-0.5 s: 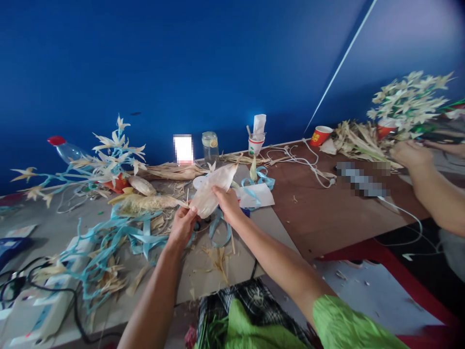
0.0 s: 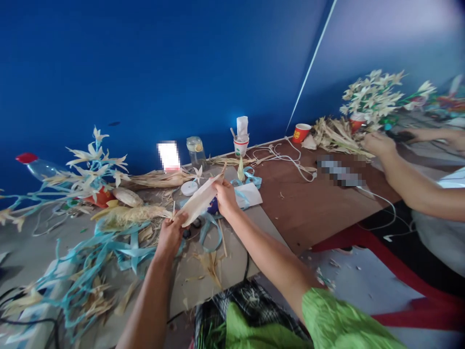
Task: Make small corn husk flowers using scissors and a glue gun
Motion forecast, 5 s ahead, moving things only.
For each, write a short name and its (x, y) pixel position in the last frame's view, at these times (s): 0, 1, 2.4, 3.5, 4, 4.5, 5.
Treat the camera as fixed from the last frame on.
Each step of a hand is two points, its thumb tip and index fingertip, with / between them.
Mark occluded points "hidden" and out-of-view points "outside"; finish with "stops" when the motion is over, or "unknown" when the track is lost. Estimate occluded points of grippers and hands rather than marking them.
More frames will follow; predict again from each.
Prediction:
pale corn husk: (199, 202) (156, 192) (167, 194) (175, 198) (174, 199) (174, 199) (158, 193)
black-handled scissors: (190, 228) (190, 228) (206, 179) (209, 187) (207, 188) (207, 187) (213, 181)
left hand: (189, 213)/(185, 214) (155, 210)/(151, 211) (161, 212)/(158, 211) (161, 213)/(159, 210) (161, 213)/(159, 210) (160, 214)/(158, 210) (158, 212)/(156, 215)
right hand: (213, 182)/(213, 181) (193, 204)/(187, 208) (206, 183)/(200, 181) (205, 191)/(201, 184) (204, 193)/(200, 185) (204, 194)/(199, 186) (206, 184)/(201, 180)

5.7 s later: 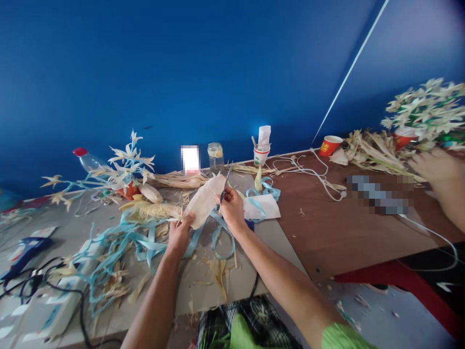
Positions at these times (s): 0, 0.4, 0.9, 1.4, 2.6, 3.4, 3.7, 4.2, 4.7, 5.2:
pale corn husk: (205, 201) (206, 199) (203, 199) (179, 196) (188, 198) (189, 200) (189, 199) (186, 199) (186, 199) (180, 203)
black-handled scissors: (224, 190) (225, 190) (224, 193) (216, 208) (204, 214) (204, 214) (204, 214) (205, 214) (203, 216) (203, 218)
left hand: (196, 214)/(191, 220) (193, 212)/(191, 213) (188, 210)/(185, 215) (164, 211)/(167, 215) (169, 210)/(169, 218) (169, 210)/(169, 218) (169, 210)/(168, 218) (169, 211)/(168, 218) (170, 211)/(167, 217) (166, 211)/(163, 216)
right hand: (216, 194)/(219, 190) (217, 193)/(219, 189) (215, 194)/(218, 189) (208, 211)/(208, 203) (202, 225)/(203, 221) (201, 226)/(204, 222) (202, 225)/(204, 221) (205, 224)/(203, 221) (201, 227)/(203, 223) (200, 231)/(202, 226)

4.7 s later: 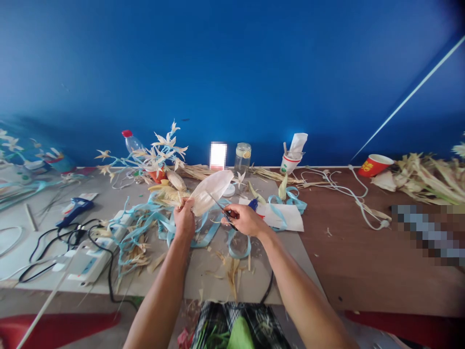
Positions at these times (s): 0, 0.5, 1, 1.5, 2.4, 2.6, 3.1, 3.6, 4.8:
pale corn husk: (211, 191) (205, 194) (202, 194) (199, 196) (193, 195) (191, 191) (199, 188) (207, 189) (215, 197)
black-handled scissors: (224, 210) (224, 212) (225, 214) (227, 215) (234, 219) (238, 214) (231, 212) (227, 213) (227, 212)
left hand: (194, 199)/(191, 204) (191, 198)/(188, 203) (188, 199)/(186, 201) (186, 198)/(185, 198) (181, 199)/(179, 202) (179, 199)/(176, 203) (187, 198)/(185, 205) (192, 198)/(191, 206) (201, 202)/(198, 206)
right hand: (221, 221)/(223, 217) (220, 224)/(221, 220) (220, 224)/(222, 220) (224, 224)/(223, 223) (231, 224)/(230, 223) (235, 218)/(236, 219) (232, 221)/(223, 214) (222, 222)/(223, 221) (221, 218)/(220, 215)

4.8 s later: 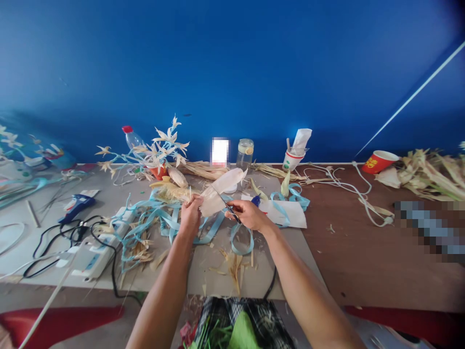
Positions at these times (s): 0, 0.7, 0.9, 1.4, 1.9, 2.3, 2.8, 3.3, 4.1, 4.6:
pale corn husk: (217, 194) (211, 201) (209, 198) (207, 192) (208, 190) (215, 194) (225, 197) (229, 194) stops
black-handled scissors: (230, 208) (230, 206) (233, 203) (226, 217) (220, 219) (221, 214) (223, 219) stops
left hand: (203, 198)/(200, 202) (203, 198)/(200, 202) (202, 195)/(198, 199) (204, 196)/(198, 198) (210, 196)/(208, 209) (211, 198)/(209, 206) (220, 201)/(218, 214) (225, 206)/(222, 208) stops
right hand: (224, 215)/(223, 211) (225, 212)/(223, 210) (227, 208)/(228, 204) (224, 215)/(225, 207) (221, 222)/(220, 212) (222, 218)/(220, 209) (222, 203)/(221, 199) (227, 202)/(226, 204) (228, 200)/(229, 207) (226, 204)/(229, 211)

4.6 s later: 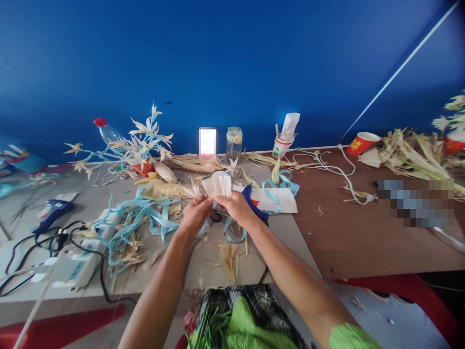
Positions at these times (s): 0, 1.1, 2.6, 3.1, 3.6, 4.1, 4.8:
pale corn husk: (217, 185) (198, 189) (195, 184) (191, 184) (194, 185) (193, 185) (191, 184)
left hand: (214, 198)/(211, 202) (210, 199)/(203, 206) (201, 190)/(197, 199) (197, 189)/(195, 199) (198, 190)/(198, 199) (198, 190)/(196, 200) (196, 190)/(192, 199)
right hand: (216, 197)/(220, 204) (231, 184)/(236, 191) (214, 217)/(215, 210) (226, 184)/(225, 184) (220, 198)/(219, 190) (215, 212)/(213, 204) (218, 207)/(216, 203)

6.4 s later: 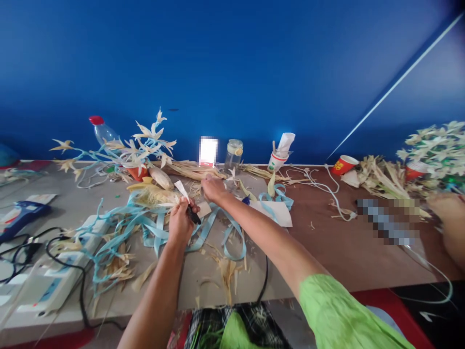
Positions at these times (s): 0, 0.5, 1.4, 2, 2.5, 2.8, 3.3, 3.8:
small white husk flower: (232, 175) (232, 175) (220, 170) (222, 176) (219, 177) (217, 180) (220, 177) (216, 177)
right hand: (206, 187)/(204, 185) (202, 173)/(202, 174) (221, 177)/(220, 177) (223, 183)/(221, 184) (222, 186)/(221, 187) (220, 189)/(220, 189) (227, 191)/(227, 188) (222, 195)/(221, 193)

